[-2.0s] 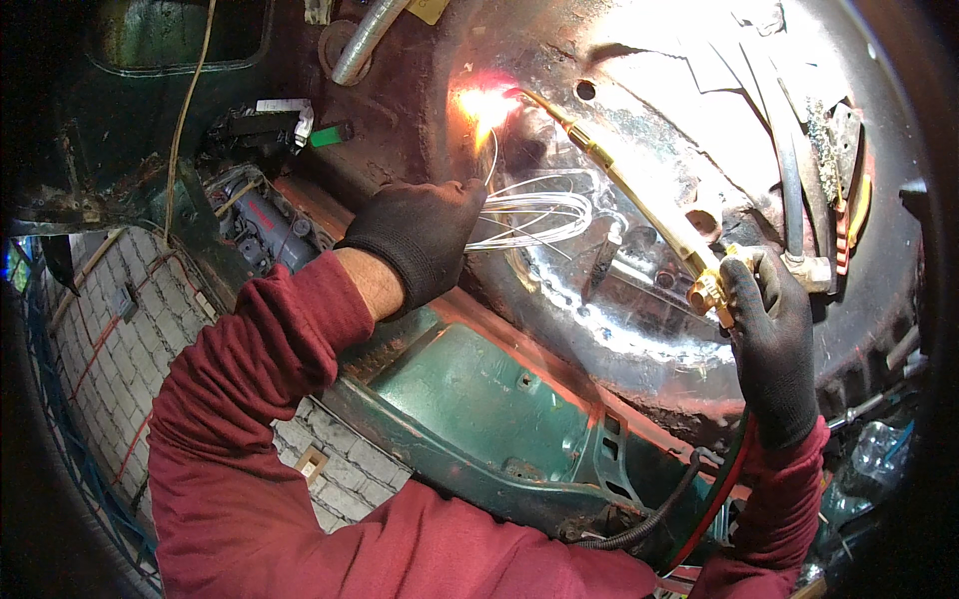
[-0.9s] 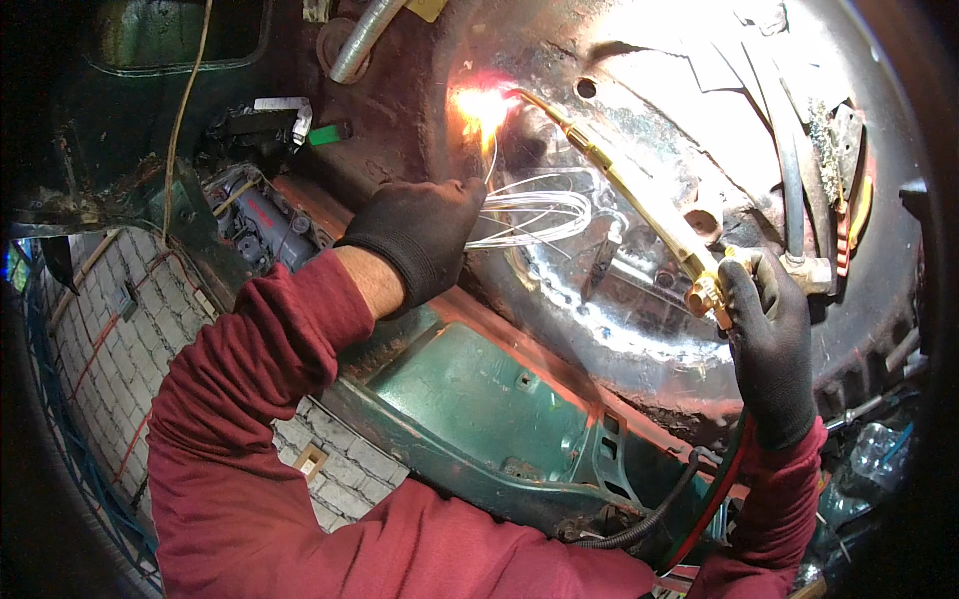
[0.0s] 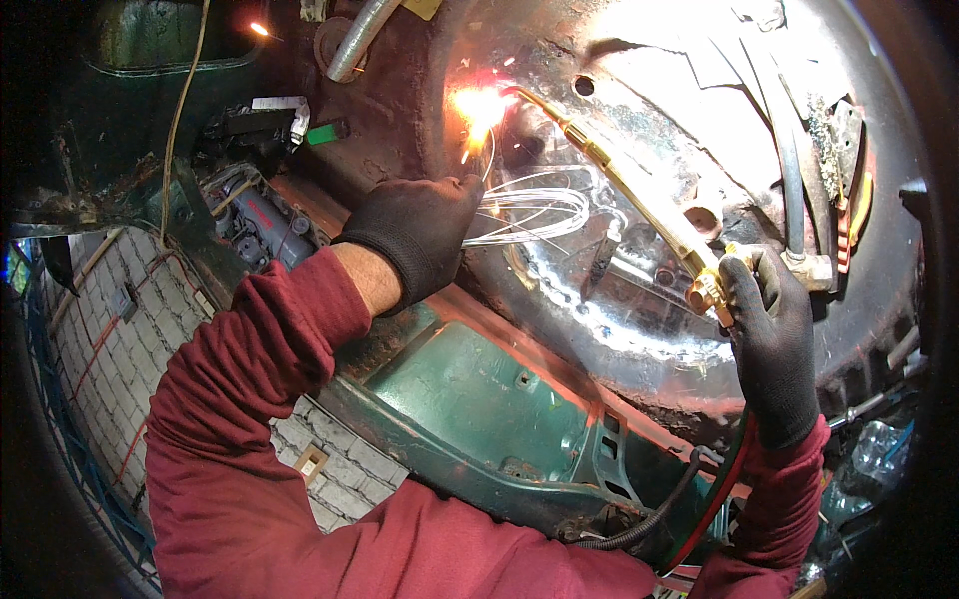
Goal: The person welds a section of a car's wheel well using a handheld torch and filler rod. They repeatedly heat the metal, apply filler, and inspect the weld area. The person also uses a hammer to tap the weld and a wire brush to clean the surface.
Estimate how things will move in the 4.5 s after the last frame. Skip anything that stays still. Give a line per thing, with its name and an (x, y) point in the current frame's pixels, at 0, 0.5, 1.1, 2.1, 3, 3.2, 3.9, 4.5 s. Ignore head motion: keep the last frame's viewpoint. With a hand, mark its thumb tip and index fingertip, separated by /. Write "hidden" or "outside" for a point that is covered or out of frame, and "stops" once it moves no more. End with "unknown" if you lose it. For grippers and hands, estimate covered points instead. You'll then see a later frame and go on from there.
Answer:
brass welding torch: (662, 222) (662, 221) (662, 223) (663, 225) (662, 227) (669, 231) (814, 258) (812, 284)
coil of filler wire: (521, 211) (523, 211) (523, 213) (523, 214) (523, 214) (525, 212) (201, 281) (256, 384)
left hand: (441, 230)/(454, 204) (441, 234)/(452, 210) (444, 235)/(456, 208) (442, 233)/(455, 208) (447, 231)/(457, 208) (447, 233)/(460, 206) (254, 376)/(260, 320) (291, 458)/(287, 360)
right hand: (731, 266)/(737, 291) (729, 266)/(740, 294) (730, 265)/(735, 291) (730, 267)/(736, 290) (729, 269)/(733, 295) (737, 280)/(743, 303) (856, 419)/(835, 394) (837, 435)/(810, 415)

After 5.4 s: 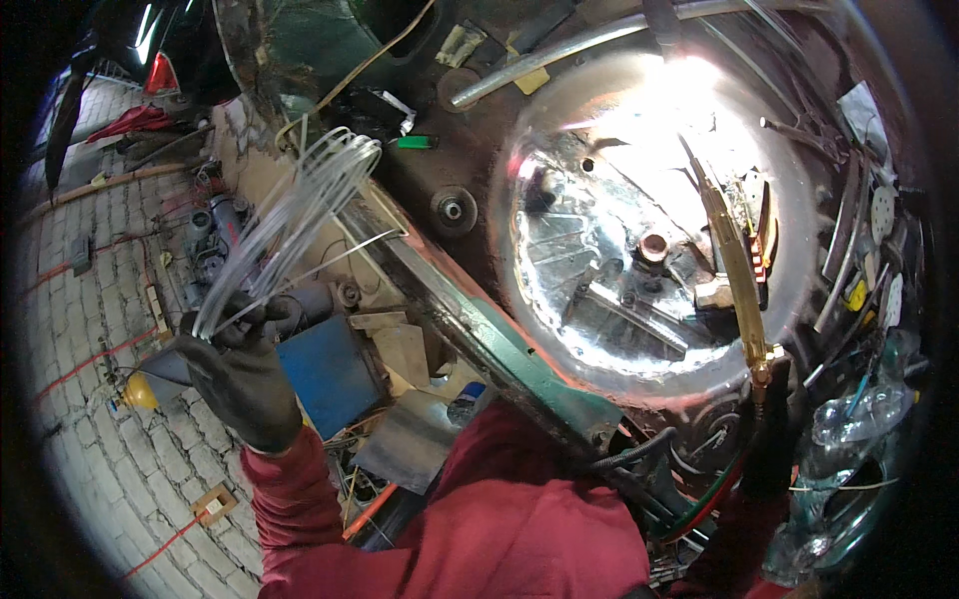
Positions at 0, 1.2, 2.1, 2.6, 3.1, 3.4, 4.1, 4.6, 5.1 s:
brass welding torch: (736, 265) (735, 281) (738, 164) (673, 209) (648, 218) (636, 227) stops
coil of filler wire: (285, 237) (321, 361) (350, 221) (376, 144) (374, 165) stops
left hand: (173, 347)/(220, 303) (274, 318)/(278, 302) (462, 150)/(475, 138) (474, 215)/(508, 182) (471, 229)/(497, 200) stops
right hand: (787, 361)/(759, 366) (785, 365)/(764, 360) (801, 174)/(799, 195) (725, 235)/(718, 252) (690, 246)/(685, 263) (677, 252)/(677, 273) stops

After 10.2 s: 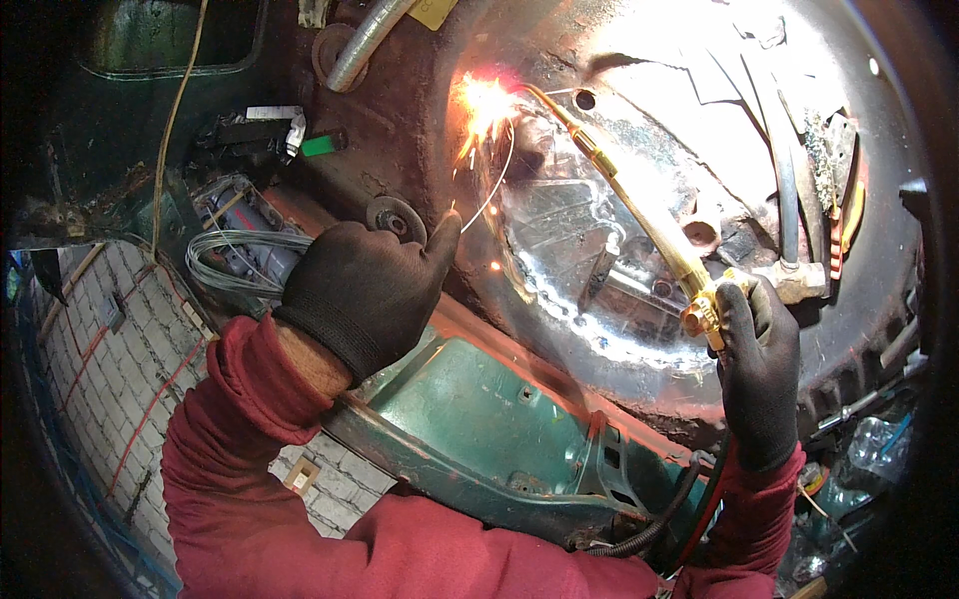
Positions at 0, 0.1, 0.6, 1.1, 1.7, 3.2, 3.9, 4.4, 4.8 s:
left hand: (412, 275)/(441, 212) (413, 275)/(442, 212) (415, 276)/(442, 215) (416, 282)/(442, 221) (418, 282)/(442, 223) (428, 287)/(453, 227) stops

